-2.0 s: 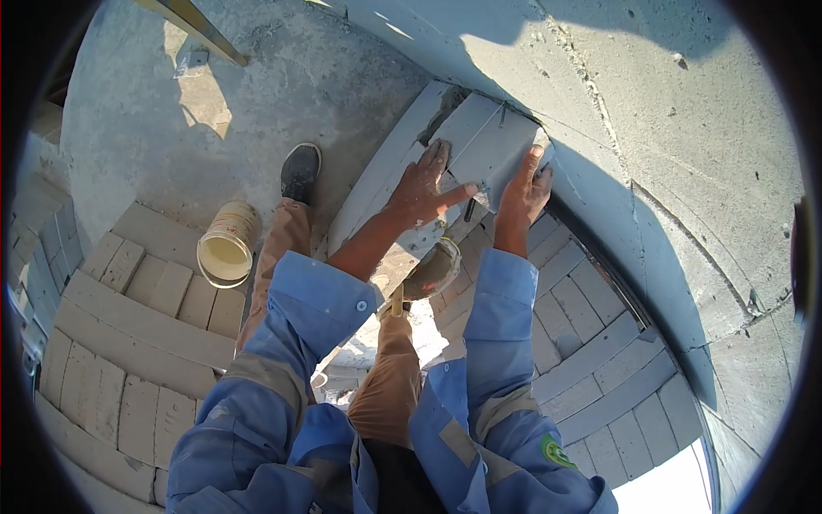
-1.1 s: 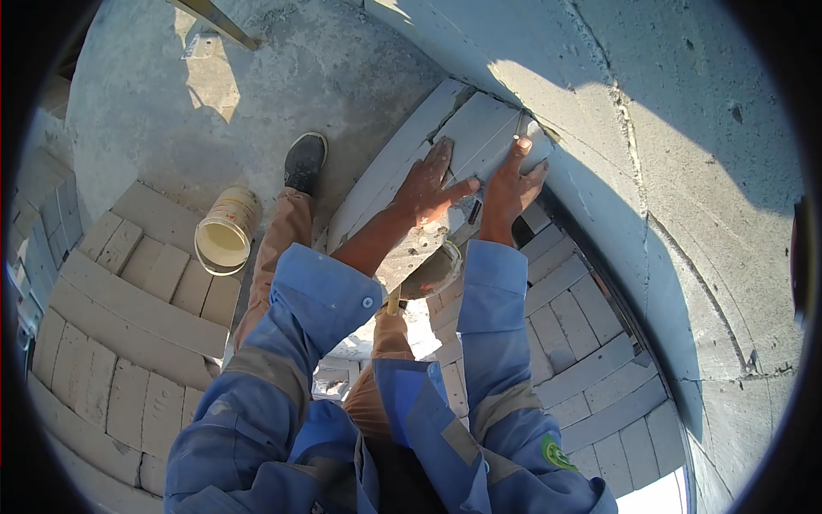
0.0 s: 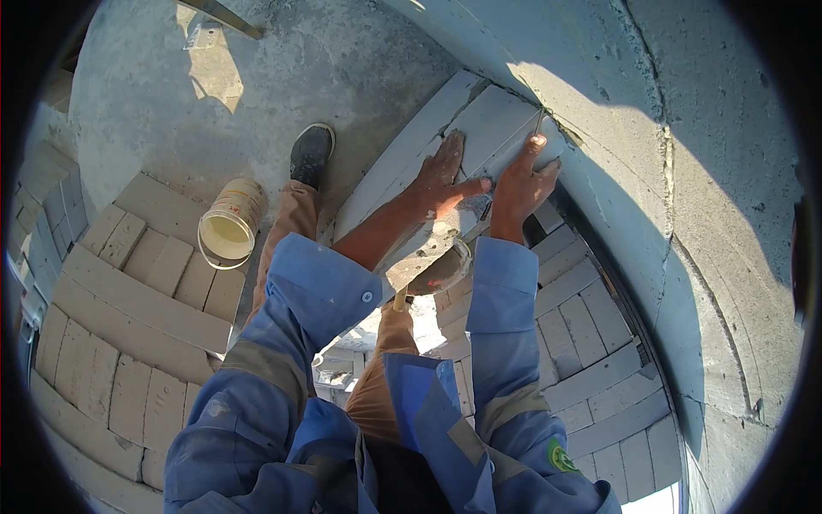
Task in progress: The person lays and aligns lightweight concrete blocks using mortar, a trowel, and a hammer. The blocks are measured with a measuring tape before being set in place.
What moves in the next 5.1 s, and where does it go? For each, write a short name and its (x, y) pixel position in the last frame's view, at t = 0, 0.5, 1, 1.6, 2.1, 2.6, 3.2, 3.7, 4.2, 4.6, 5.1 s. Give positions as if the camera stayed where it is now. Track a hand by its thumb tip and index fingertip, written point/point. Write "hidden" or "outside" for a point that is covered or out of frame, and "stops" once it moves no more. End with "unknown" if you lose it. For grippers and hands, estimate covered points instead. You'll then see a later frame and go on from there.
small cut concrete block: (501, 134) (501, 132) (512, 148) (503, 168) (513, 145) (518, 147) (516, 146) stops
claw hammer: (485, 211) (485, 211) (485, 211) (500, 172) (489, 205) (481, 188) (506, 177) (549, 254) (534, 213) (535, 218) (540, 250)
left hand: (490, 187)/(453, 136) (491, 189)/(454, 135) (479, 194)/(466, 141) (493, 189)/(477, 166) (496, 190)/(457, 167) (501, 194)/(461, 171) (500, 194)/(461, 169) (496, 194)/(450, 161) (497, 194)/(450, 160) (502, 199)/(448, 147) (499, 197)/(453, 153)
right hand: (536, 137)/(545, 150) (547, 139)/(532, 146) (563, 202)/(535, 188) (483, 194)/(489, 194) (477, 227)/(466, 226) (476, 213)/(458, 212) (496, 197)/(478, 198) (518, 277)/(505, 267) (508, 251)/(495, 250) (513, 255)/(502, 257) (514, 273)/(503, 264)

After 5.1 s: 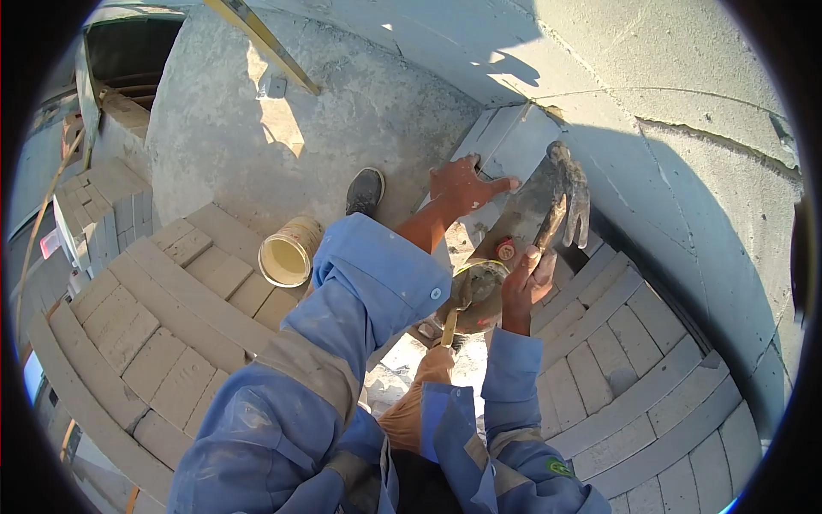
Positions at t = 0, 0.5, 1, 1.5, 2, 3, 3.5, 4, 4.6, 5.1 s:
claw hammer: (554, 218) (543, 195) (480, 138) (501, 136) (586, 231) (536, 200) (524, 188) (520, 186) (515, 271) (537, 254)
left hand: (514, 188)/(474, 163) (518, 187)/(472, 161) (502, 187)/(475, 164) (511, 189)/(478, 165) (519, 187)/(472, 162) (518, 184)/(476, 173) (521, 186)/(487, 181) (507, 180)/(475, 172) (428, 219)/(405, 188) (494, 259)/(491, 215)
right hand: (534, 245)/(526, 245) (530, 239)/(529, 248) (460, 131)/(468, 130) (489, 163)/(499, 154) (575, 247)/(554, 240) (532, 227)/(516, 239) (527, 217)/(519, 228) (525, 222)/(515, 227) (516, 287)/(522, 291) (470, 323)/(477, 320)

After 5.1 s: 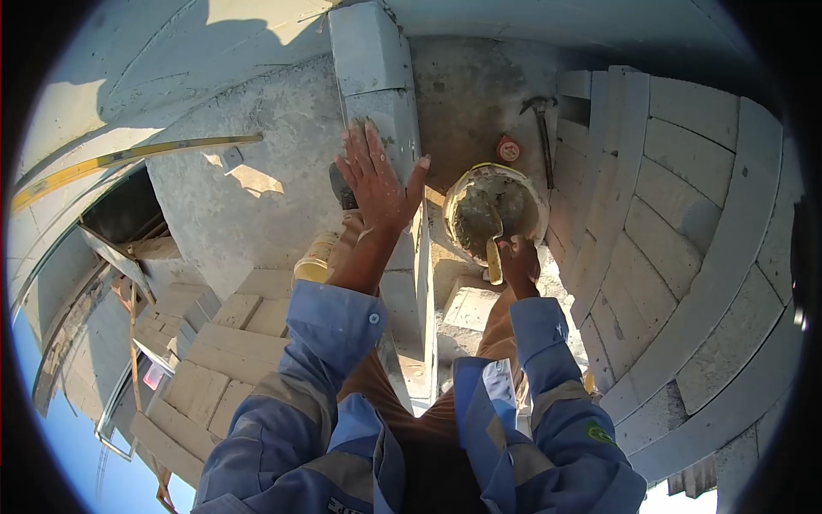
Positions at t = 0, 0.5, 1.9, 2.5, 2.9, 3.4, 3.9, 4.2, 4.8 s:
wooden-handled trowel: (493, 236) (501, 234) (496, 222) (451, 211) (365, 101) (366, 81) (386, 119) (393, 199) (407, 223)
left hand: (425, 163)/(371, 126) (432, 155)/(376, 120) (429, 157)/(371, 120) (389, 243)/(346, 211) (364, 361)/(336, 344) (357, 345)/(329, 330) (363, 342)/(338, 329) stops
right hand: (503, 245)/(512, 238) (488, 260)/(507, 241) (478, 250)/(483, 249) (438, 272)/(440, 261) (353, 156)/(354, 143) (341, 121)/(353, 124) (362, 164)/(380, 159) (368, 241)/(389, 233) (374, 267)/(411, 248)

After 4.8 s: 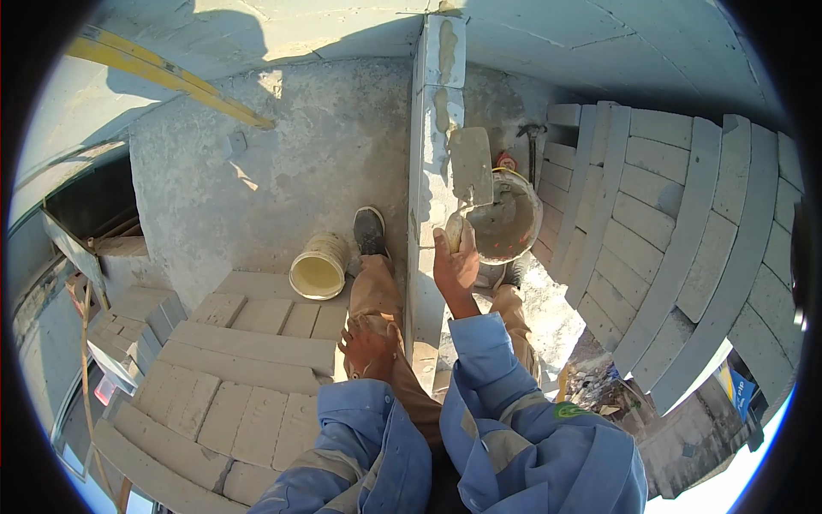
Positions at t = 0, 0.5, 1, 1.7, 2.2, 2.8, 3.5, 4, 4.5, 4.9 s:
wooden-handled trowel: (467, 195) (469, 70) (447, 70) (457, 107) (455, 80) (447, 149) (457, 275) (495, 219) (504, 245) (470, 264)
left hand: (393, 327)/(358, 316) (389, 327)/(357, 318) (390, 327)/(359, 316) (391, 327)/(359, 317) (389, 324)/(359, 314) (391, 325)/(360, 315) (396, 328)/(364, 318) (407, 342)/(374, 325) (406, 335)/(372, 316) (403, 330)/(368, 314)
right hand: (437, 231)/(462, 221) (430, 106)/(460, 90) (442, 74)/(438, 82) (454, 118)/(445, 129) (449, 79)/(442, 91) (445, 164)/(437, 165) (452, 310)/(447, 304) (485, 237)/(490, 234) (499, 281)/(500, 268) (454, 312)/(463, 293)

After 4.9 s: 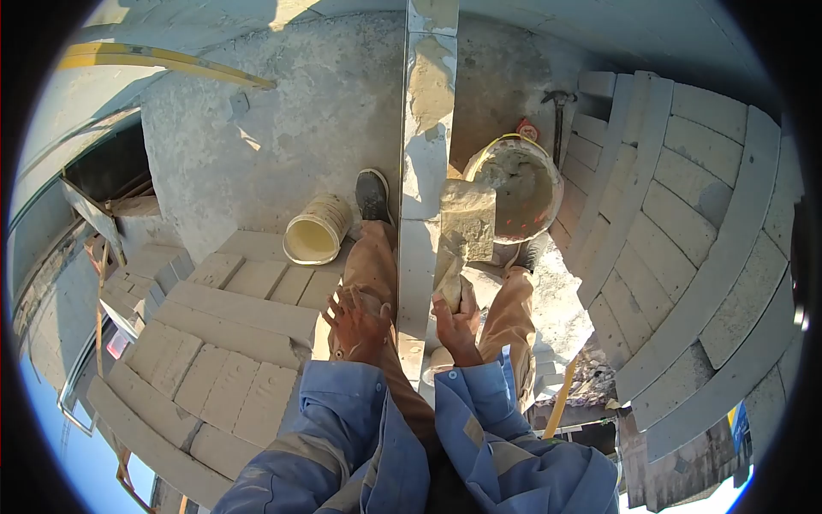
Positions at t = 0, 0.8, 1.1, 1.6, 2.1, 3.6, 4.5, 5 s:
wooden-handled trowel: (462, 244) (462, 89) (453, 51) (438, 101) (424, 239) (502, 194) (447, 293) (453, 248)
left hand: (386, 308)/(350, 287) (373, 302)/(340, 283) (372, 303)/(341, 286) (373, 303)/(343, 286) (375, 303)/(343, 286) (374, 320)/(344, 300) (380, 325)/(351, 313) (376, 327)/(350, 315)
right hand: (437, 297)/(451, 276) (415, 140)/(455, 120) (412, 100)/(453, 83) (435, 127)/(436, 139) (414, 274)/(415, 268) (495, 220)/(502, 212) (426, 338)/(445, 321) (437, 296)/(459, 275)

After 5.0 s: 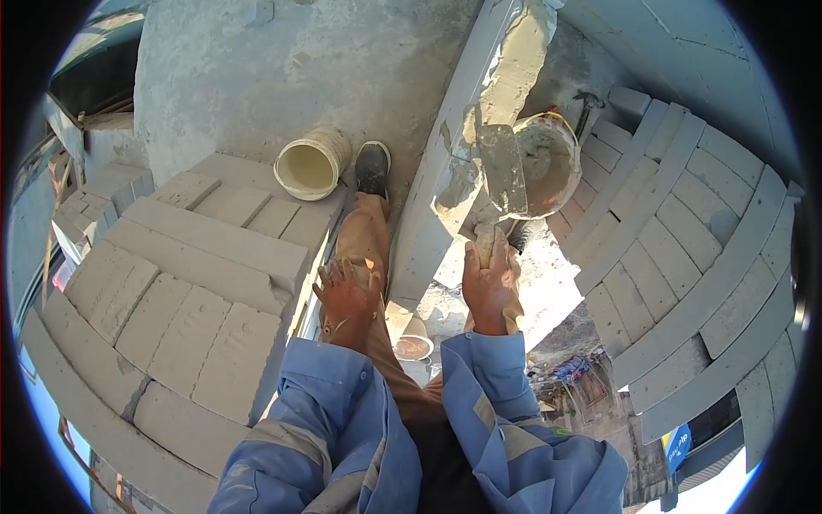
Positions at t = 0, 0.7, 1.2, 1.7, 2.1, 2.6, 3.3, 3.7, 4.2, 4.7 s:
wooden-handled trowel: (501, 199) (528, 141) (477, 237) (537, 212) (502, 187) (484, 201) (540, 189) (418, 93) (423, 112) (442, 126)
right hand: (472, 248)/(499, 230) (531, 190)/(539, 203) (488, 281)/(491, 281) (544, 258)/(547, 259) (550, 217)/(536, 189) (508, 255)/(513, 228) (540, 247)/(550, 230) (446, 81)/(443, 74) (461, 103)/(459, 96) (519, 136)/(507, 113)

